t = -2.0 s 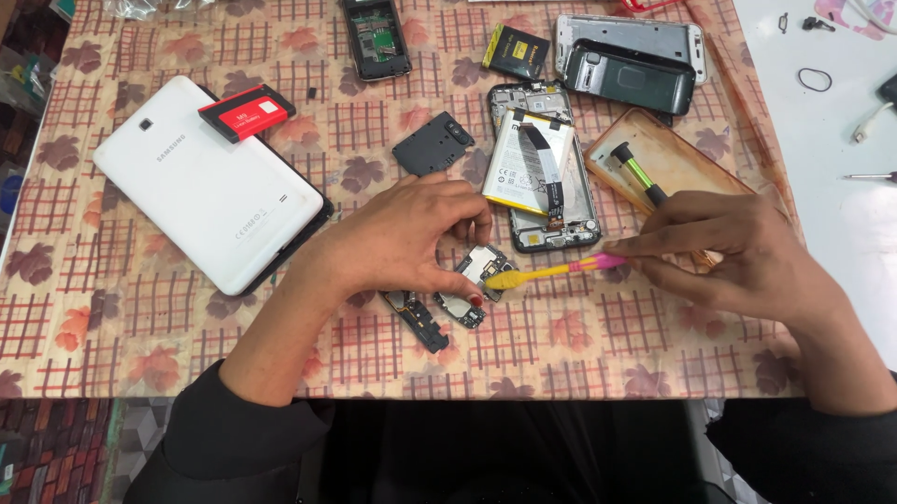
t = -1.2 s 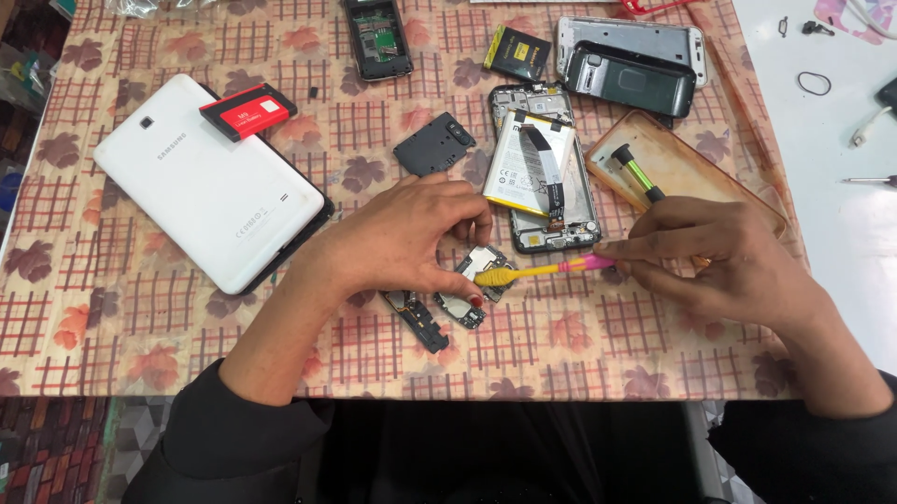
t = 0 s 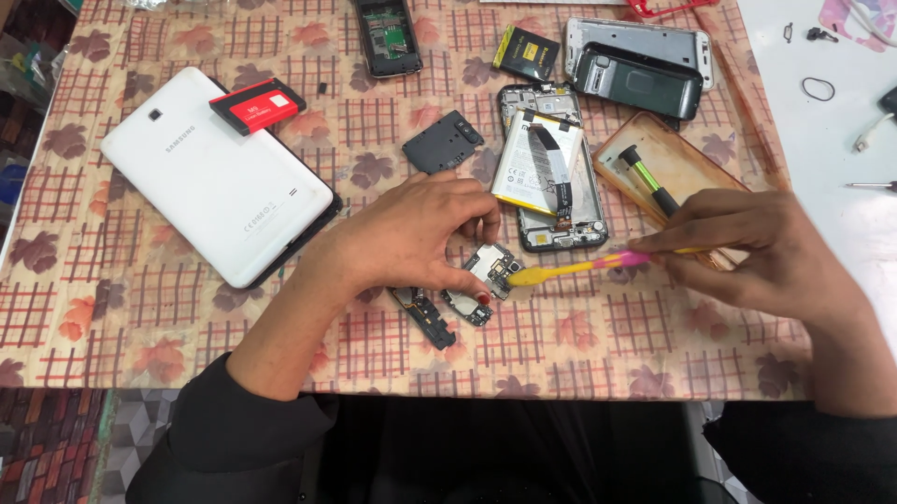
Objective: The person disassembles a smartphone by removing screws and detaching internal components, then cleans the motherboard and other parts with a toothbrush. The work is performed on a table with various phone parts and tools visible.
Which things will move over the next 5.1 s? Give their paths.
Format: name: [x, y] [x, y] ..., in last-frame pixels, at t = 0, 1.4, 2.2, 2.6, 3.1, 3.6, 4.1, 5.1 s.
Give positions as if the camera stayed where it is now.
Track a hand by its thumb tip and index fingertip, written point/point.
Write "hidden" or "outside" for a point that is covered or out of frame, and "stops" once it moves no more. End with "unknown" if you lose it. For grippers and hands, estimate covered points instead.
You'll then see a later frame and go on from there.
yellow and pink toothbrush: [618, 260] [629, 252] [629, 252] [629, 253] [637, 257] [604, 269] [598, 269] [616, 265]
left hand: [480, 315]/[476, 243] [481, 313]/[477, 244] [481, 312]/[475, 245] [482, 312]/[476, 245] [486, 314]/[473, 243] [494, 269]/[463, 240] [487, 256]/[477, 229] [487, 273]/[451, 249]
right hand: [668, 262]/[646, 244] [681, 258]/[661, 242] [688, 260]/[668, 241] [689, 263]/[666, 242] [693, 264]/[670, 244] [666, 272]/[639, 253] [660, 272]/[635, 253] [668, 269]/[649, 252]

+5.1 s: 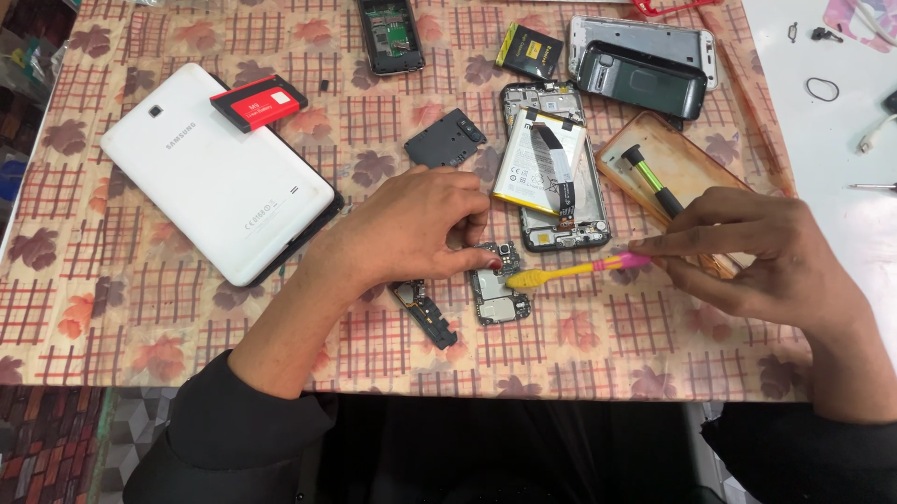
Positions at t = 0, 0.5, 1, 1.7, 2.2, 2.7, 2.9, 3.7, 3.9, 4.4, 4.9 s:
yellow and pink toothbrush: [618, 262] [626, 273] [621, 277] [627, 281] [604, 289] [591, 280] [580, 278] [577, 255] [581, 246] [596, 259] [586, 279]
phone motherboard with silver shields: [496, 283] [497, 281] [495, 282] [494, 284] [496, 283] [501, 283] [501, 279] [506, 282] [508, 282] [515, 279] [512, 298]
left hand: [489, 269]/[452, 245] [492, 272]/[454, 245] [498, 269]/[458, 241] [498, 267]/[458, 240] [498, 266]/[453, 244] [500, 264]/[455, 245] [503, 268]/[457, 243] [499, 264]/[459, 242] [498, 270]/[458, 243] [482, 263]/[472, 243] [466, 261]/[504, 255]
right hand: [671, 265]/[652, 248] [675, 277]/[660, 258] [680, 281]/[664, 260] [676, 287]/[653, 264] [659, 291]/[636, 269] [643, 275]/[604, 259] [644, 276]/[611, 259] [632, 262]/[609, 242] [638, 254]/[613, 237] [647, 262]/[621, 242] [639, 276]/[609, 260]

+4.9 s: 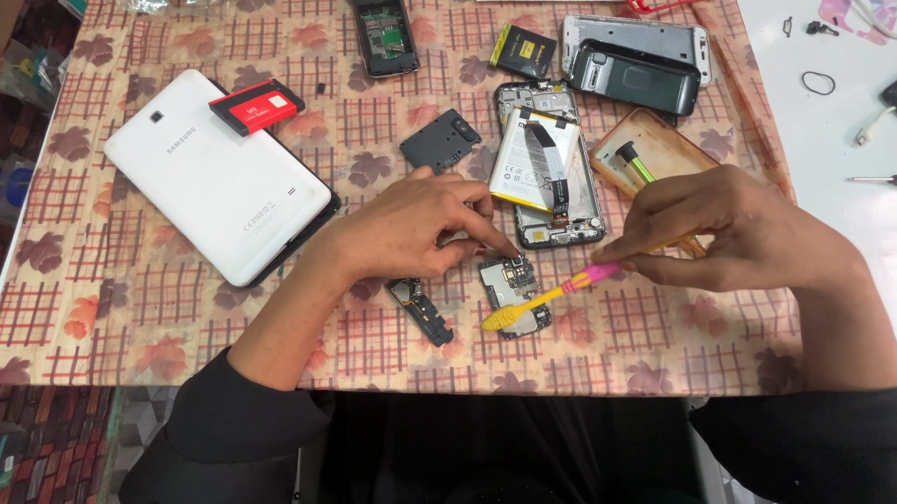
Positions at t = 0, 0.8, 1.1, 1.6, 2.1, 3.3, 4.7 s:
yellow and pink toothbrush: [587, 276] [583, 241] [603, 237] [620, 239] [605, 242] [632, 252] [661, 210]
phone motherboard with silver shields: [514, 295] [520, 297] [517, 314] [516, 313] [517, 313] [516, 312] [508, 284]
left hand: [468, 259]/[506, 253] [505, 326]/[507, 235] [500, 323]/[496, 240] [501, 325]/[494, 244] [501, 326]/[493, 247] [497, 326]/[484, 253] [502, 289]/[500, 270]
right hand: [640, 272]/[610, 256] [634, 244]/[612, 221] [642, 240]/[621, 223] [683, 244]/[657, 226] [675, 248]/[645, 228] [691, 258]/[657, 240] [699, 216]/[684, 194]

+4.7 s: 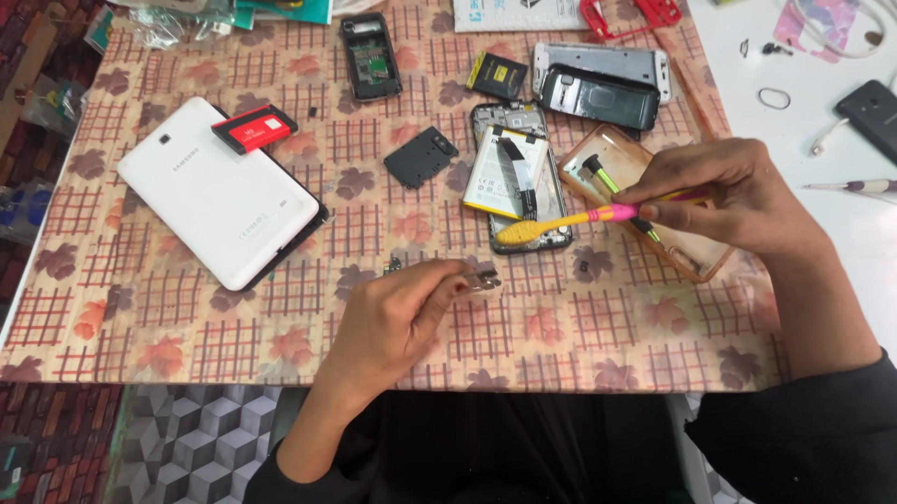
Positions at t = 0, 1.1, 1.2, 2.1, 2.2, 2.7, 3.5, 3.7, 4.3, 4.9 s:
yellow and pink toothbrush: [611, 213] [566, 260] [565, 260] [566, 265] [569, 260] [584, 248] [590, 248] [573, 256] [564, 256] [560, 257]
phone motherboard with silver shields: [468, 281] [461, 321] stops
left hand: [461, 285]/[462, 270] [477, 373]/[463, 323] [477, 373]/[463, 324] [476, 375]/[465, 326] [476, 375]/[464, 326] [476, 376]/[479, 332] stops
right hand: [645, 217]/[630, 198] [615, 263]/[593, 243] [612, 262]/[590, 243] [614, 260]/[591, 246] [616, 259]/[595, 244] [628, 242]/[610, 234] [630, 249]/[615, 239] [629, 256]/[614, 245] [616, 257]/[601, 245] [606, 257]/[593, 243]

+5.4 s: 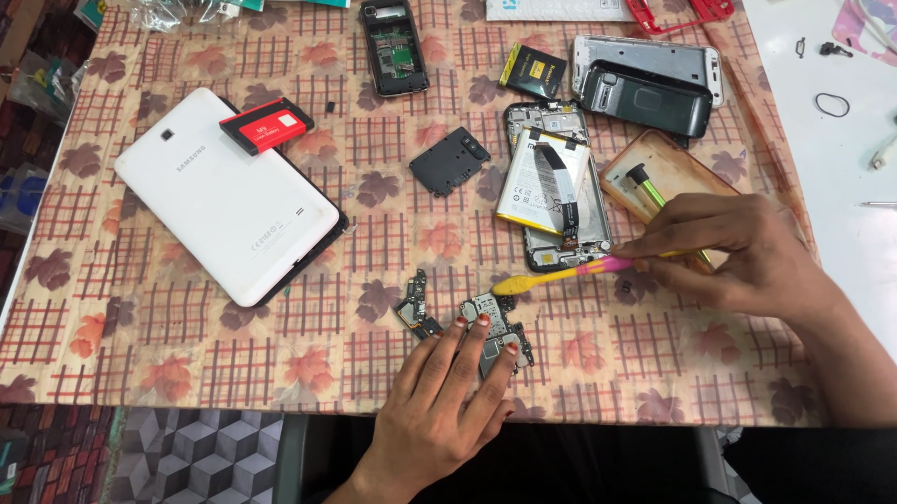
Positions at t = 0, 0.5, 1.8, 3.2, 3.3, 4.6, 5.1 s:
yellow and pink toothbrush: [600, 265] [598, 271] [609, 277] [624, 302] [611, 300] [625, 304] [624, 295]
right hand: [647, 269]/[630, 256] [654, 273]/[630, 261] [663, 283]/[639, 264] [670, 300]/[641, 286] [675, 296]/[646, 284] [684, 298]/[653, 283] [683, 299]/[654, 288]

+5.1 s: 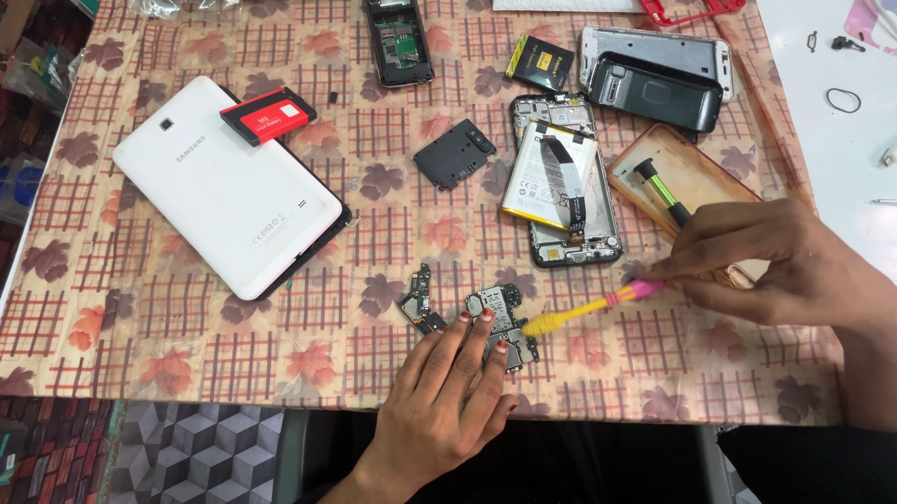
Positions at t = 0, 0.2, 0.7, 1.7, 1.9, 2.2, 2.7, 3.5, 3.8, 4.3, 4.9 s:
yellow and pink toothbrush: [631, 291] [634, 316] [613, 219] [617, 218] [614, 218] [618, 215] [625, 229] [629, 298] [617, 299] [626, 290] [619, 287]
left hand: [510, 391]/[496, 347] [509, 387]/[496, 345] [533, 369]/[517, 330] [508, 351]/[518, 335] [502, 353]/[520, 331] [501, 356]/[519, 328] [514, 340]/[519, 317] [513, 331]/[514, 312] stops
right hand: [690, 296]/[661, 284] [693, 298]/[668, 298] [665, 233]/[642, 209] [669, 231]/[648, 209] [668, 231]/[647, 209] [668, 232]/[649, 210] [676, 239]/[658, 221] [684, 296]/[653, 280] [676, 298]/[646, 282] [681, 287]/[659, 275] [681, 284]/[658, 269]

